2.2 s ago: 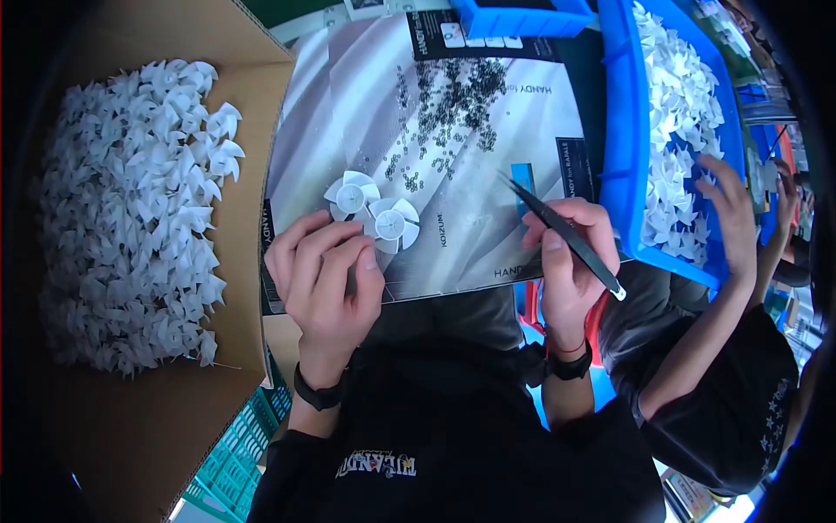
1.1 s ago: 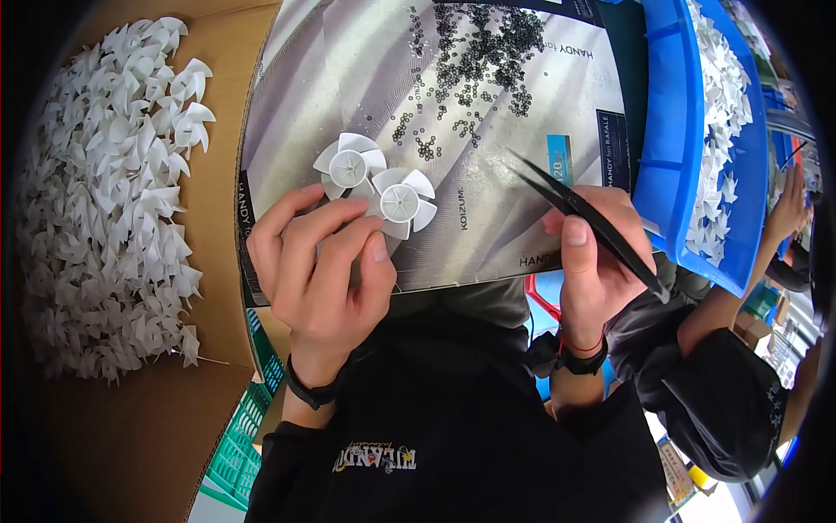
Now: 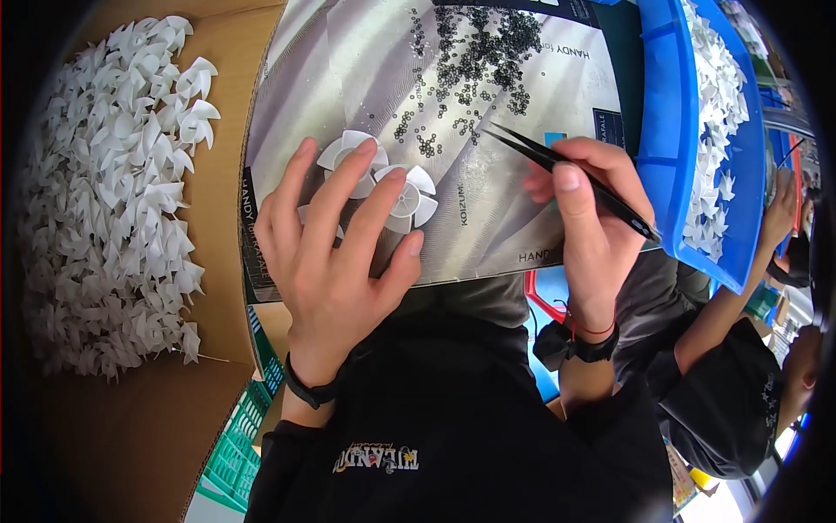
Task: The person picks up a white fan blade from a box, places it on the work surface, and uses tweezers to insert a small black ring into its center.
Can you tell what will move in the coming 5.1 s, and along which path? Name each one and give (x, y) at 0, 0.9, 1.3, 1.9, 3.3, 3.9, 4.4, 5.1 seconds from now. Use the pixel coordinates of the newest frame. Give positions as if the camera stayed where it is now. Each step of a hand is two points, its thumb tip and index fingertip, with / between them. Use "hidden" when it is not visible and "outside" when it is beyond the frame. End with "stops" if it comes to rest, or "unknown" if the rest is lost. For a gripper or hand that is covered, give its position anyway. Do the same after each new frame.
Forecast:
black tweezers: (575, 177) (566, 170) (564, 171) (520, 237) (519, 228) (773, 286) (556, 183) (551, 198)
white fan blade: (404, 199) (404, 199) (404, 199) (405, 195) (402, 196) (769, 192) hidden hidden
white fan blade: (353, 163) (353, 163) (353, 163) (353, 163) (353, 163) (368, 176) (407, 214) (408, 213)
small black ring: hidden (479, 114) (479, 115) (423, 199) (407, 195) hidden hidden hidden
right hand: (559, 164)/(564, 151) (538, 154)/(542, 150) (527, 159)/(541, 152) (492, 246)/(506, 227) (479, 235)/(491, 222) (774, 279)/(775, 259) (526, 187)/(541, 158) (519, 188)/(528, 172)

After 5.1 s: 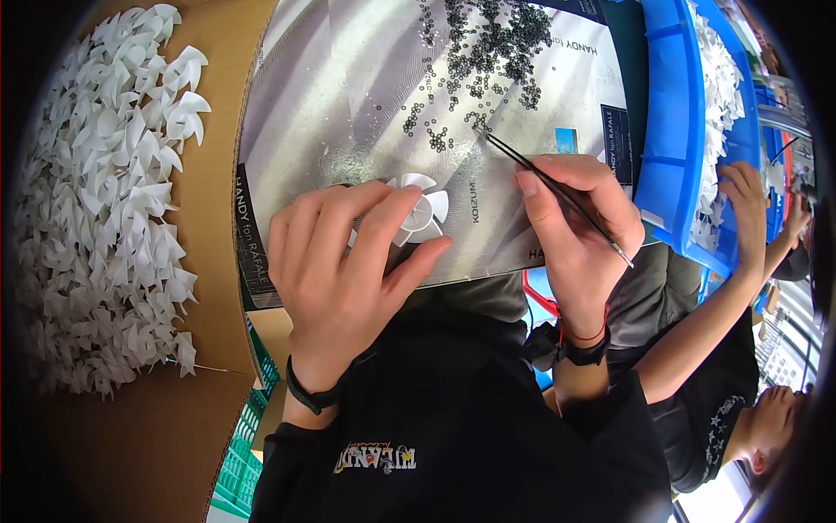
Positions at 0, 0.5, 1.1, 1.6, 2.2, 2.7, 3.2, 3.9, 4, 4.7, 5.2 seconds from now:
black tweezers: (559, 194) (516, 253) (514, 253) (508, 260) (509, 247) (510, 248) (764, 270) (541, 199) (540, 199) (506, 248) (499, 254)
white fan blade: (414, 211) (415, 206) (414, 207) (411, 205) (414, 205) (413, 205) (730, 165) hidden hidden hidden hidden
small black ring: (485, 132) (416, 207) (413, 209) (409, 206) (412, 204) (413, 204) hidden hidden hidden hidden hidden
small black ring: hidden hidden hidden hidden hidden hidden hidden (448, 142) (449, 142) (407, 202) (402, 202)
left hand: (434, 236)/(412, 191) (432, 229)/(411, 177) (424, 231)/(406, 177) (427, 230)/(409, 177) (426, 228)/(407, 175) (428, 230)/(407, 175) (418, 224)/(429, 165) (412, 232)/(390, 183) (405, 231)/(389, 185) (409, 225)/(390, 175) (417, 223)/(393, 174)
right hand: (526, 184)/(536, 167) (481, 257)/(497, 232) (478, 257)/(493, 235) (481, 260)/(486, 238) (487, 251)/(486, 233) (484, 253)/(488, 235) (765, 246)/(765, 242) (501, 192)/(510, 175) (501, 192)/(509, 175) (479, 249)/(487, 231) (473, 257)/(476, 236)

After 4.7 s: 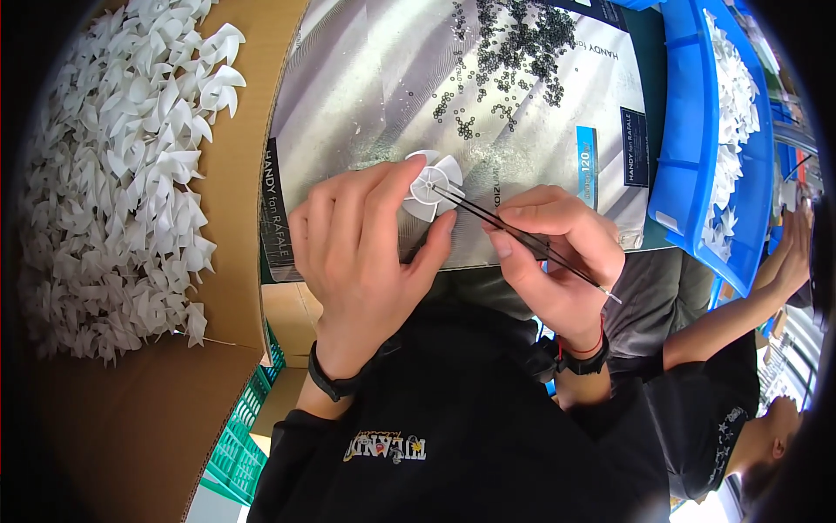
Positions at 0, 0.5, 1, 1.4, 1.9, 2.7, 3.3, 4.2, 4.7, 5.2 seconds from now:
black tweezers: (525, 237) (519, 242) (510, 246) (521, 243) (782, 258) (576, 189) (565, 193) (573, 188) (557, 187) (569, 183)
white fan blade: (430, 184) (428, 184) (426, 184) (426, 181) (765, 169) hidden hidden hidden hidden hidden
white fan blade: hidden hidden hidden hidden hidden hidden hidden (316, 43) (425, 173) (438, 184)
left hand: (431, 211)/(418, 159) (439, 210)/(421, 157) (435, 208)/(419, 159) (435, 205)/(419, 156) (409, 208)/(374, 151) (277, 56)/(253, 44) (262, 17)/(222, 4) (305, 40)/(328, 30) (443, 206)/(440, 159) (453, 211)/(435, 133)
right hand: (498, 238)/(508, 219) (493, 243)/(497, 222) (487, 242)/(487, 223) (500, 240)/(504, 226) (772, 243)/(766, 237) (557, 184)/(573, 177) (549, 188)/(566, 181) (554, 192)/(572, 182) (545, 196)/(562, 187) (552, 186)/(568, 176)

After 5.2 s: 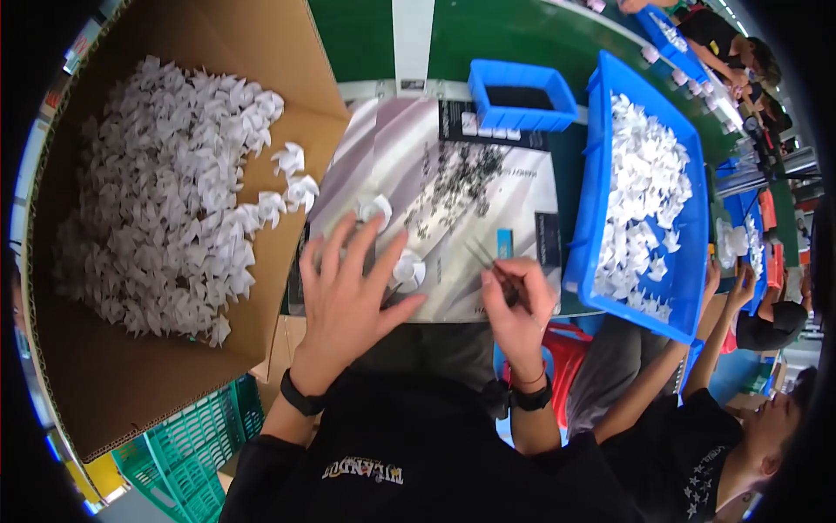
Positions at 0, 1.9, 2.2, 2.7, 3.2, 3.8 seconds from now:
black tweezers: (498, 272) (449, 240) (449, 241) (465, 253) (465, 243) (479, 297)
white fan blade: (406, 271) (378, 286) (390, 293) (408, 287) (409, 284) (397, 284)
white fan blade: (374, 212) (333, 262) (343, 257) (359, 267) (360, 266) (354, 263)
small black ring: hidden hidden hidden hidden (412, 216) (423, 266)
left hand: (416, 291)/(406, 238) (392, 304)/(365, 271) (391, 310)/(366, 278) (402, 302)/(394, 274) (402, 298)/(394, 273) (389, 293)/(382, 278)
right hand: (485, 275)/(496, 267) (428, 237)/(432, 225) (427, 239)/(431, 227) (440, 250)/(444, 237) (442, 242)/(443, 229) (458, 292)/(462, 281)

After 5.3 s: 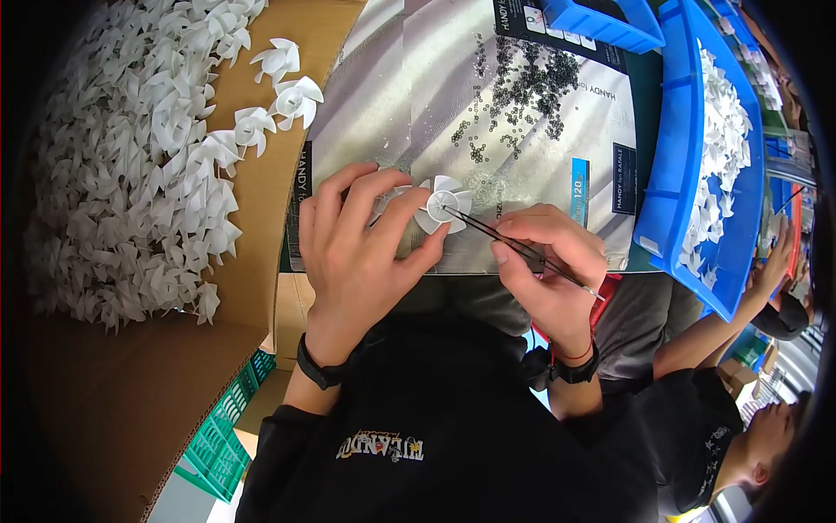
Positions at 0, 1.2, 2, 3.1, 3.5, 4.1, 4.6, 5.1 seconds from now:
black tweezers: (525, 250) (578, 261) (550, 241) (515, 255) (514, 254) (503, 257) (511, 256) (763, 291)
white fan blade: hidden (388, 196) (419, 207) (436, 206) (435, 205) (434, 204) (439, 204) (757, 213)
small black ring: hidden hidden (484, 183) (438, 206) (436, 206) (433, 203) (438, 205) hidden
right hand: (498, 253)/(504, 231) (549, 252)/(559, 238) (523, 232)/(532, 216) (490, 255)/(498, 231) (487, 255)/(492, 231) (481, 255)/(480, 230) (482, 250)/(487, 228) (760, 268)/(757, 257)

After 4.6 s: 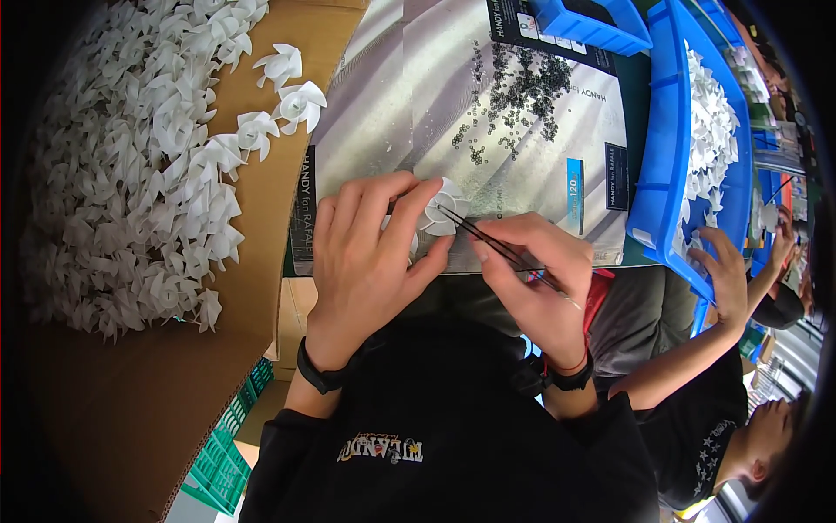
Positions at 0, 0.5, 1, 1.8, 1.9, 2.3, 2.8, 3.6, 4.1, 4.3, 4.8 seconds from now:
black tweezers: (511, 254) (755, 276) (548, 219) (544, 257) (536, 264) (532, 265) (533, 264) (532, 266) (748, 297) (752, 309) (608, 279)
white fan blade: (439, 207) (746, 202) hidden hidden hidden hidden hidden hidden hidden hidden hidden
white fan blade: (398, 246) (405, 237) (453, 218) (461, 220) (461, 219) (460, 219) (461, 217) (459, 216) (737, 213) stops
small black ring: hidden hidden (484, 160) (473, 207) (465, 216) (462, 216) (463, 214) (462, 213) hidden hidden hidden
left hand: (434, 237)/(437, 183) (430, 251)/(415, 206) (472, 232)/(458, 184) (456, 245)/(470, 185) (459, 242)/(470, 185) (458, 242)/(470, 185) (458, 241)/(472, 184) (460, 239)/(470, 185) (340, 138)/(301, 77) (333, 99)/(292, 48) (309, 49)/(293, 33)
right hand: (483, 250)/(487, 228) (751, 254)/(747, 243) (521, 209)/(525, 193) (521, 249)/(526, 229) (515, 264)/(520, 244) (509, 266)/(514, 244) (509, 263)/(513, 243) (511, 263)/(514, 244) (740, 272)/(736, 264) (752, 289)/(745, 280) (588, 268)/(606, 248)

